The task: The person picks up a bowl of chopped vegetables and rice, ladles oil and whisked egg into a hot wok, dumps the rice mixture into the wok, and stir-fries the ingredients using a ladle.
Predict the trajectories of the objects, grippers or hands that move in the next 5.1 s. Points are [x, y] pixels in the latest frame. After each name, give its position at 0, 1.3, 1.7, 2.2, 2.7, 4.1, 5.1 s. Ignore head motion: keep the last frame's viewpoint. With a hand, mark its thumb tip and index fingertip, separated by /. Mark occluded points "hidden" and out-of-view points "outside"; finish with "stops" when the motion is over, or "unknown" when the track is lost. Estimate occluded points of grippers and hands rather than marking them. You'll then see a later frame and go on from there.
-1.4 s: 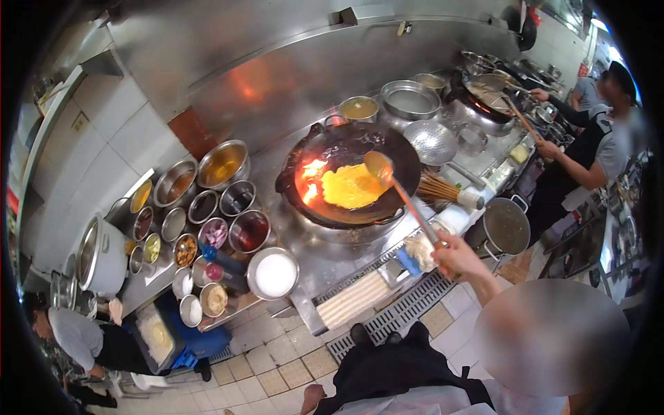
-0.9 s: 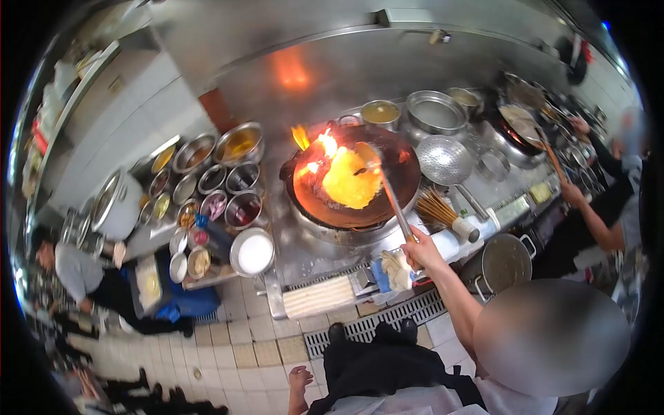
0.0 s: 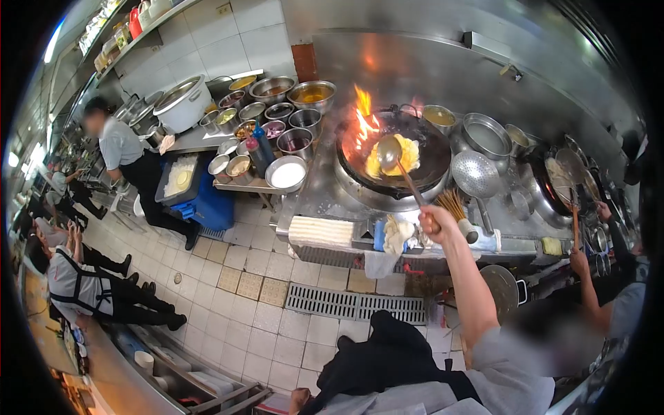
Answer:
long steel ladle with wooden handle: [406, 177] [417, 188] [424, 187] [410, 183] [412, 181] [410, 179] [397, 174]
left hand: [306, 388]/[308, 388] [316, 369]/[318, 369] [318, 371]/[318, 370] [324, 382]/[326, 381] [336, 400]/[336, 399] [323, 401]/[326, 400] [248, 389]/[250, 388]
right hand: [421, 211]/[425, 214] [434, 222]/[437, 221] [431, 219]/[429, 217] [413, 209]/[413, 213] [417, 199]/[414, 202] [406, 198]/[403, 205] [338, 211]/[351, 197]

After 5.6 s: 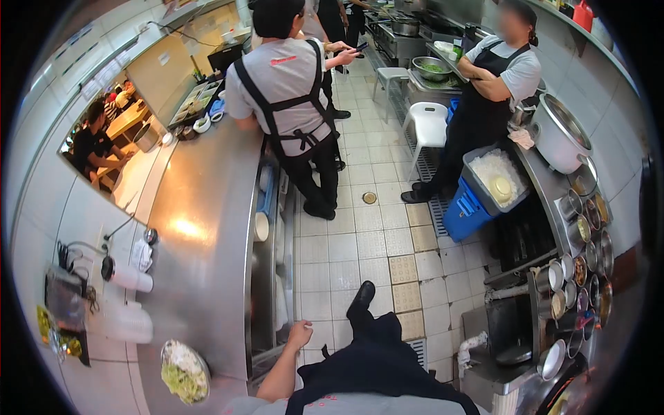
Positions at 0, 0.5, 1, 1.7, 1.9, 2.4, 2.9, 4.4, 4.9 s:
steel mixing bowl: [185, 371] [185, 371] [185, 371] [185, 371] [188, 377] outside hidden hidden hidden
left hand: [309, 331]/[308, 326] [299, 273]/[300, 277] [333, 205]/[329, 205] [463, 346]/[462, 349] [446, 363]/[444, 366] outside outside unknown
right hand: [444, 389]/[452, 390] [454, 248]/[461, 243] [353, 370]/[354, 375] [204, 390]/[216, 393] [203, 377]/[205, 382] outside outside unknown

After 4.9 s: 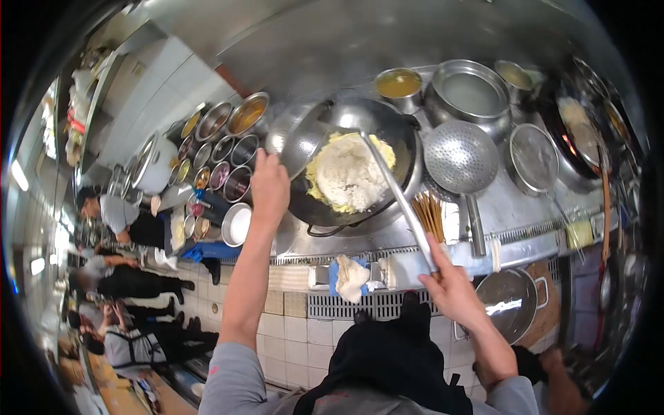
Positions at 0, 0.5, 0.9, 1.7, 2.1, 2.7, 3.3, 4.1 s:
long steel ladle with wooden handle: [394, 187] [372, 171] [360, 189] [384, 196] [384, 196] [372, 180] [346, 214] [370, 202]
steel mixing bowl: [298, 140] [217, 320] outside outside hidden hidden hidden hidden
crumpled off-white cloth: [351, 277] [351, 277] [351, 277] [351, 277] [351, 277] [351, 271] [315, 244] [318, 231]
left hand: [278, 168]/[276, 165] [220, 345]/[219, 340] outside [279, 412]/[285, 408] [329, 343]/[319, 326] [350, 283]/[342, 263] [295, 233]/[314, 235] [303, 217]/[316, 224]
right hand: [426, 277]/[434, 236] [413, 257]/[400, 216] [356, 279]/[347, 255] [360, 298]/[364, 295] [361, 315]/[366, 313] [400, 251]/[399, 215] [371, 266]/[369, 236] [388, 262]/[390, 234]

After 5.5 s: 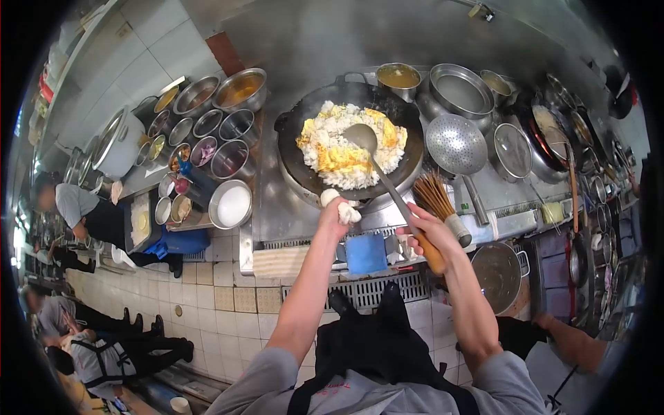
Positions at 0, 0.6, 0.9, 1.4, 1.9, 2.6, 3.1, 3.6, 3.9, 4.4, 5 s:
long steel ladle with wooden handle: [391, 190] [412, 95] [371, 102] [391, 87] [397, 99] [346, 115] [376, 98] [373, 119] [370, 130] [363, 89] [388, 112]
large black wok: [351, 142] [351, 180] [348, 163] [340, 174] [335, 157] [327, 134] [339, 129] [339, 129] [339, 129] [339, 129] [344, 138]
crumpled off-white cloth: [340, 206] [342, 282] [345, 255] [334, 281] [330, 256] [329, 210] [290, 251] stops
blue cloth: [366, 253] [366, 253] [366, 253] [366, 253] [366, 253] [366, 253] [366, 253] [364, 248] [366, 250] [336, 242] [345, 202]
left hand: [346, 201]/[345, 200] [348, 267]/[347, 260] [347, 246]/[347, 243] [341, 265]/[341, 258] [333, 247]/[336, 242] [329, 201]/[330, 200] [301, 261]/[285, 238] [383, 271]/[377, 249] [376, 269]/[376, 249] [321, 238]/[326, 232] [363, 209]/[351, 211]
right hand: [420, 217]/[415, 203] [441, 29]/[446, 46] [387, 31]/[392, 55] outside/[433, 23] outside/[427, 33] [350, 57]/[357, 70] [398, 29]/[405, 53] [382, 62]/[392, 81] [366, 71]/[378, 83] [348, 32]/[368, 47] [414, 47]/[422, 61]

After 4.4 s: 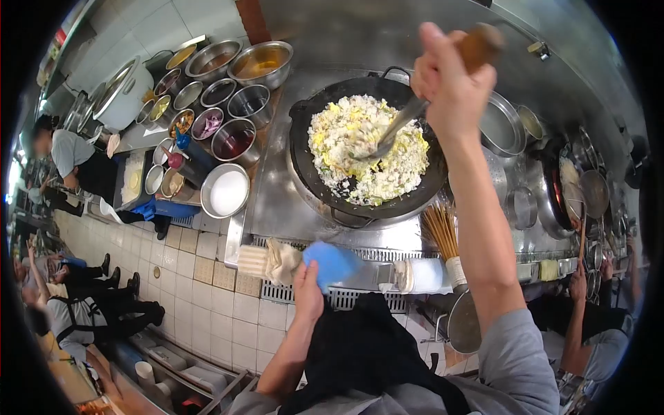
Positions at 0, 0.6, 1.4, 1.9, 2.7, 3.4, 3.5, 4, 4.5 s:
long steel ladle with wooden handle: [410, 112] [427, 143] [440, 124] [457, 116] [373, 143] [380, 143] [380, 142] [377, 137] [390, 147]
large black wok: [369, 147] [368, 155] [369, 174] [365, 148] stops
blue cloth: [331, 264] [351, 223] [355, 266] [356, 219] [355, 228] stops
left hand: [317, 260]/[323, 253] [369, 239]/[356, 237] [380, 280]/[362, 282] [371, 232]/[362, 224] [386, 314]/[388, 300] [397, 297]/[399, 290] [398, 297]/[399, 289] [399, 289]/[399, 281] [366, 315]/[361, 307]
right hand: [422, 42]/[444, 72] [487, 83]/[490, 103] [493, 34]/[496, 63] [560, 36]/[548, 61] [441, 95]/[446, 123] [429, 94]/[435, 120] [427, 91]/[434, 118] [423, 79]/[432, 106] [436, 77]/[448, 106]

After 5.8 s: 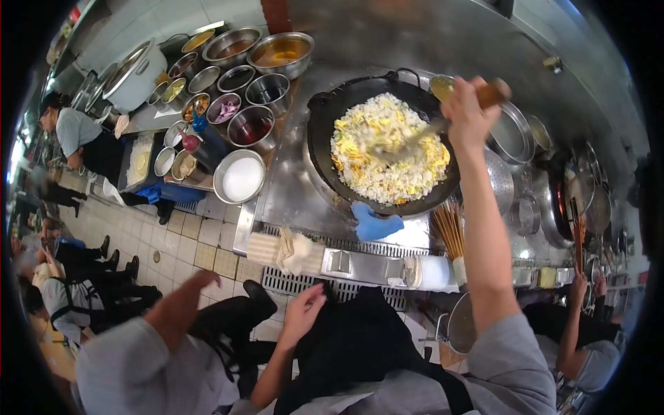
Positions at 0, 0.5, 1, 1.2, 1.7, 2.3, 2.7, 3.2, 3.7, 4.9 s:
long steel ladle with wooden handle: [431, 130] [472, 133] [467, 164] [482, 134] [493, 140] [522, 111] [476, 133] [420, 142] [463, 146] [399, 110]
large black wok: [385, 146] [390, 147] [388, 184] [384, 190] [388, 193] [386, 149] stops
blue cloth: [375, 223] [385, 223] [389, 255] [369, 291] [376, 298] [371, 219] stops
left hand: [323, 299]/[320, 289] [389, 228]/[383, 219] [403, 264]/[381, 267] [389, 293]/[368, 295] [391, 303]/[370, 303] [383, 231]/[368, 229] [355, 270]/[352, 252] [294, 334]/[289, 330] [291, 328]/[288, 328] [292, 325]/[288, 322]
right hand: [463, 74]/[471, 95] [494, 78]/[499, 103] [536, 95]/[537, 114] [554, 80]/[550, 99] [566, 62]/[565, 88] unknown

